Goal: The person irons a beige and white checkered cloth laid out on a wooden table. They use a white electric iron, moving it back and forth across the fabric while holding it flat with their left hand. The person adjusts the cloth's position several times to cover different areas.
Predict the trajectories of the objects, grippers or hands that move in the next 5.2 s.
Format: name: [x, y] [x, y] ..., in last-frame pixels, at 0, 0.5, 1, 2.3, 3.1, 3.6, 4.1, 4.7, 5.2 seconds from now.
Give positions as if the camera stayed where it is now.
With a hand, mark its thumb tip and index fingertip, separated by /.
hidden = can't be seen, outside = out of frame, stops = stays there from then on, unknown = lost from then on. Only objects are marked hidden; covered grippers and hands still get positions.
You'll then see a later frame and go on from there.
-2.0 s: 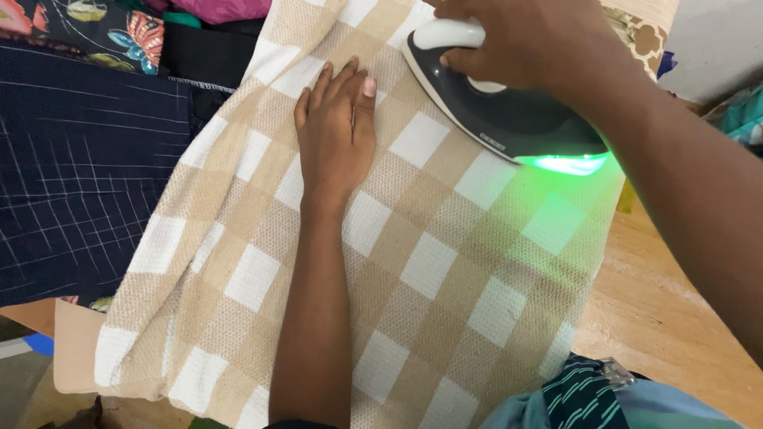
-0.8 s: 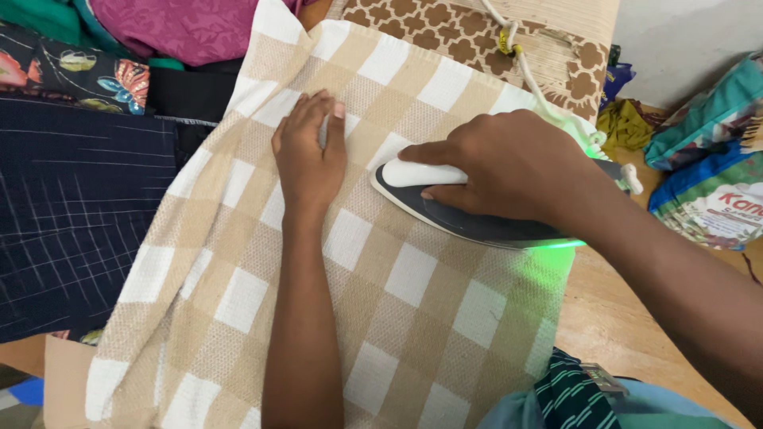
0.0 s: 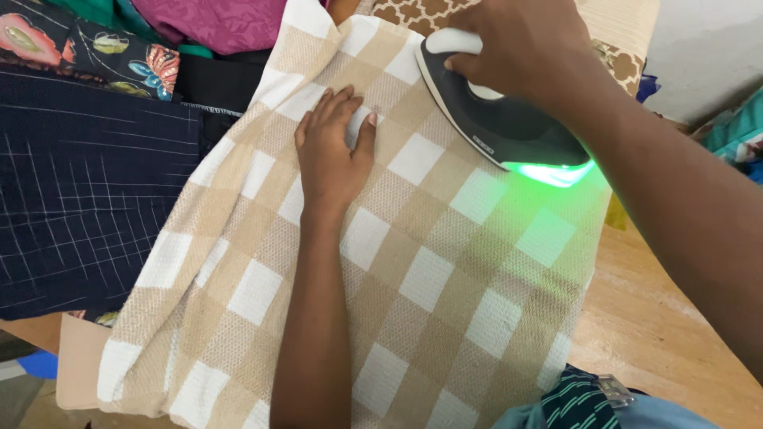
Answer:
white and dark grey electric iron: [507, 113] [501, 118] [506, 202] [460, 107] [455, 189] [431, 153] [428, 115] [435, 156] [434, 154]
left hand: [370, 117]/[360, 101] [370, 116]/[361, 100] [368, 111]/[359, 96] [356, 105]/[335, 87] [277, 97]/[300, 81] [258, 104]/[281, 90] [256, 104]/[280, 92] [248, 102]/[284, 93] [266, 100]/[287, 91]
right hand: [452, 67]/[454, 24] [448, 80]/[449, 36] [448, 188]/[423, 142] [397, 75]/[393, 36] [389, 174]/[371, 134] [369, 127]/[359, 83] [364, 80]/[379, 52] [380, 141]/[365, 95] [379, 134]/[364, 87]

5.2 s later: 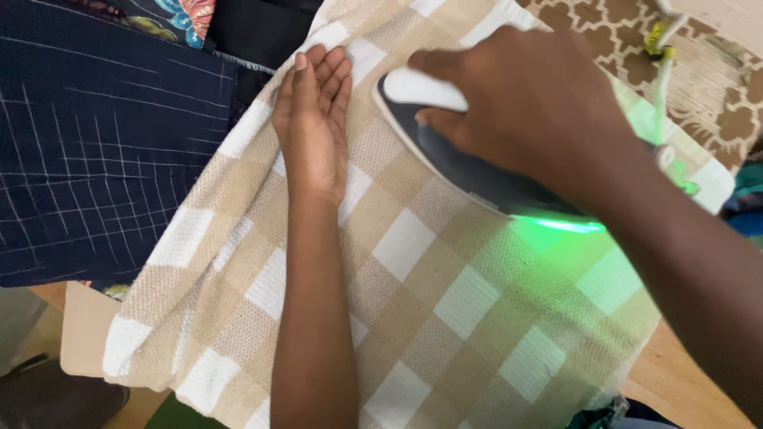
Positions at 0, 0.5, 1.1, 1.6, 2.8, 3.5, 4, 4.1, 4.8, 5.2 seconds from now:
white and dark grey electric iron: [495, 153] [533, 90] [612, 114] [646, 170] [564, 161] [504, 274] [465, 228] [469, 237] [479, 289] [432, 240]
left hand: [299, 59]/[325, 48] [335, 67]/[341, 50] [401, 94]/[386, 61] [414, 102]/[387, 59] [355, 156]/[335, 127] [283, 123]/[294, 104] [235, 120]/[275, 98] [231, 121]/[274, 98] [230, 124]/[262, 97] [188, 141]/[225, 108]
right hand: [430, 119]/[420, 56] [476, 36]/outside [556, 57]/outside [588, 116]/[609, 56] [496, 119]/[495, 59] [425, 260]/[387, 198] [391, 195]/[366, 141] [391, 214]/[364, 161] [395, 275]/[363, 213] [345, 216]/[327, 166]

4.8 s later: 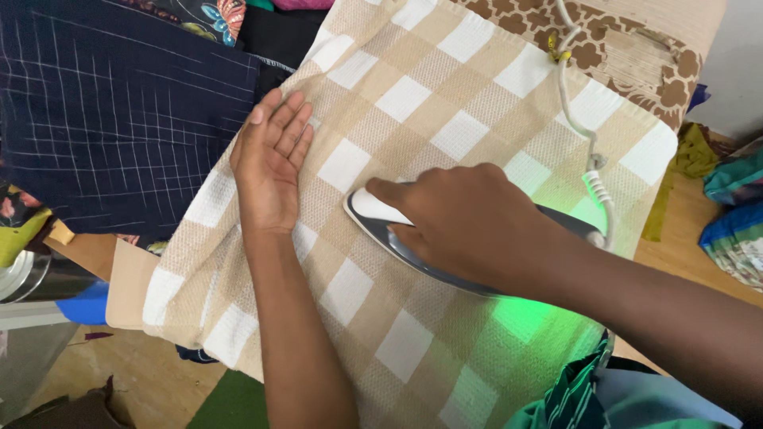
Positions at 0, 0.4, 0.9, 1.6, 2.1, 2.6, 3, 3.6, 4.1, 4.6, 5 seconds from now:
white and dark grey electric iron: [471, 241] [429, 205] [454, 133] [499, 158] [555, 229] [577, 234] [611, 195] [600, 385] [665, 316] [701, 223] [688, 266]
beige and white checkered cloth: [399, 217] [404, 220] [393, 211] [400, 222] [403, 235] stops
left hand: [256, 112]/[280, 93] [220, 126]/[248, 102] [291, 123]/[290, 93] [364, 160]/[366, 113] [374, 150]/[388, 120] [428, 164]/[402, 125] [431, 167]/[408, 124] [424, 162]/[409, 118] [456, 273]/[431, 220] [468, 287]/[439, 236] [465, 194]/[418, 147]
right hand: [398, 231]/[370, 182] [355, 185]/[338, 144] [398, 96]/[389, 48] [448, 126]/[442, 78] [496, 203]/[489, 152] [527, 199]/[522, 146] [563, 142]/[564, 93] [518, 373]/[482, 309] [598, 280]/[586, 215] [645, 169]/[644, 118] [610, 235]/[600, 180]

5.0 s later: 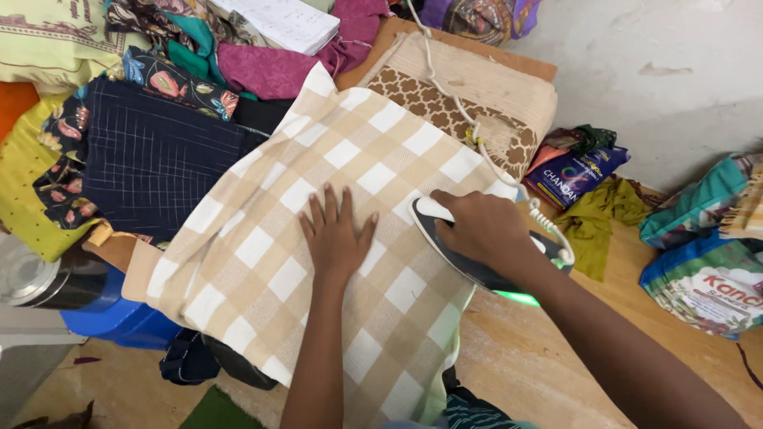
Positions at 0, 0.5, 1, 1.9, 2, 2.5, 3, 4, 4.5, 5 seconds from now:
white and dark grey electric iron: [489, 244] [491, 215] [481, 184] [467, 204] [468, 218] [469, 226] [502, 186] [458, 167] [432, 152] [424, 144]
left hand: [374, 217]/[344, 190] [372, 203]/[343, 177] [369, 202]/[340, 177] [369, 201]/[340, 177] [369, 200]/[341, 177] [364, 200]/[338, 178] [355, 197]/[330, 179] [361, 150]/[353, 131] [356, 153]/[346, 131] [355, 155]/[343, 130]
right hand: [438, 227]/[434, 197] [442, 189]/[442, 166] [434, 159]/[429, 138] [426, 193]/[419, 166] [425, 212]/[415, 184] [426, 218]/[413, 190] [461, 168]/[454, 143] [414, 146]/[413, 124] [390, 136]/[396, 120] [380, 127]/[393, 117]

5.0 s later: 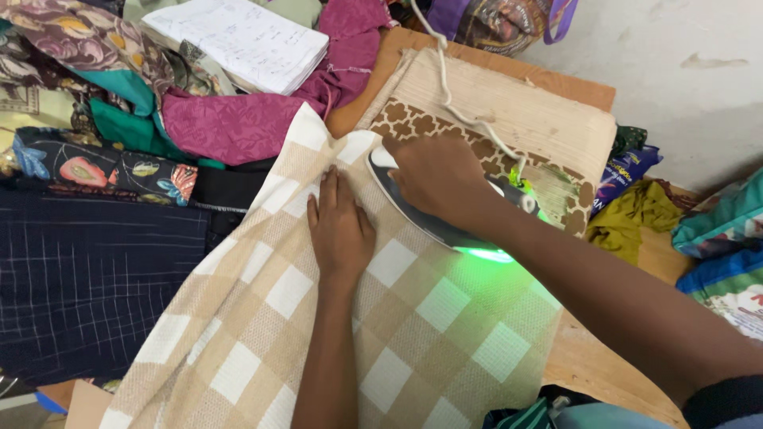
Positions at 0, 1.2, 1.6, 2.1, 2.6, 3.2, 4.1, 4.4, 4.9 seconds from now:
white and dark grey electric iron: [451, 200] [539, 256] [554, 266] [489, 226] [441, 205] [356, 243] [349, 230] [389, 244] [451, 228]
beige and white checkered cloth: [340, 298] [340, 298] [340, 298] [340, 298] [326, 305] [318, 330] [321, 346] [328, 342] [325, 330]
left hand: [356, 205]/[338, 172] [379, 200]/[338, 173] [379, 200]/[340, 173] [367, 199]/[341, 172] [292, 234]/[266, 214] [217, 239]/[231, 228] [235, 244]/[242, 232] [284, 248]/[263, 225] [345, 229]/[324, 200]
right hand: [391, 177]/[407, 162] [478, 220]/[478, 184] [494, 230]/[495, 191] [438, 193]/[441, 162] [383, 178]/[386, 150] [294, 242]/[273, 209] [289, 222]/[295, 191] [348, 243]/[335, 199] [423, 226]/[400, 169]

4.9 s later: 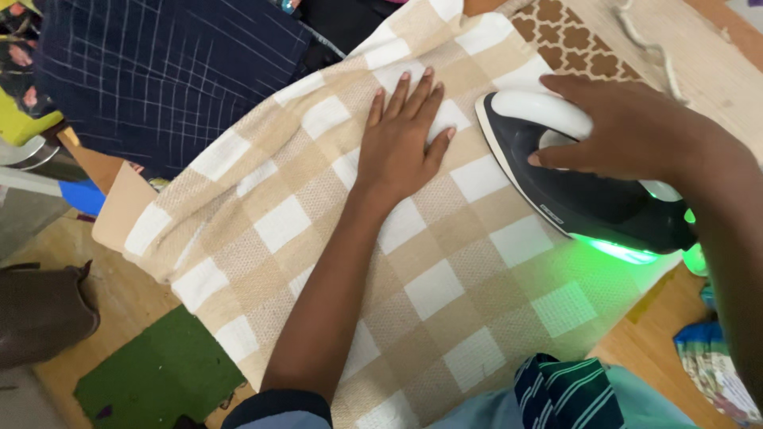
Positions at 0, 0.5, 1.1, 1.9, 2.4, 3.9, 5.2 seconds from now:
white and dark grey electric iron: [578, 173] [590, 160] [564, 124] [532, 49] [536, 88] [562, 29] [572, 107]
left hand: [449, 129]/[439, 87] [456, 147]/[451, 94] [469, 152]/[453, 99] [446, 139]/[444, 103] [444, 135]/[441, 101] [442, 132]/[446, 94] [440, 125]/[443, 89]
right hand: [547, 156]/[550, 80] [570, 128]/[571, 71] [541, 99]/[548, 47] [492, 40]/outside [499, 81]/[528, 29] [514, 7]/outside [532, 88]/[571, 52]

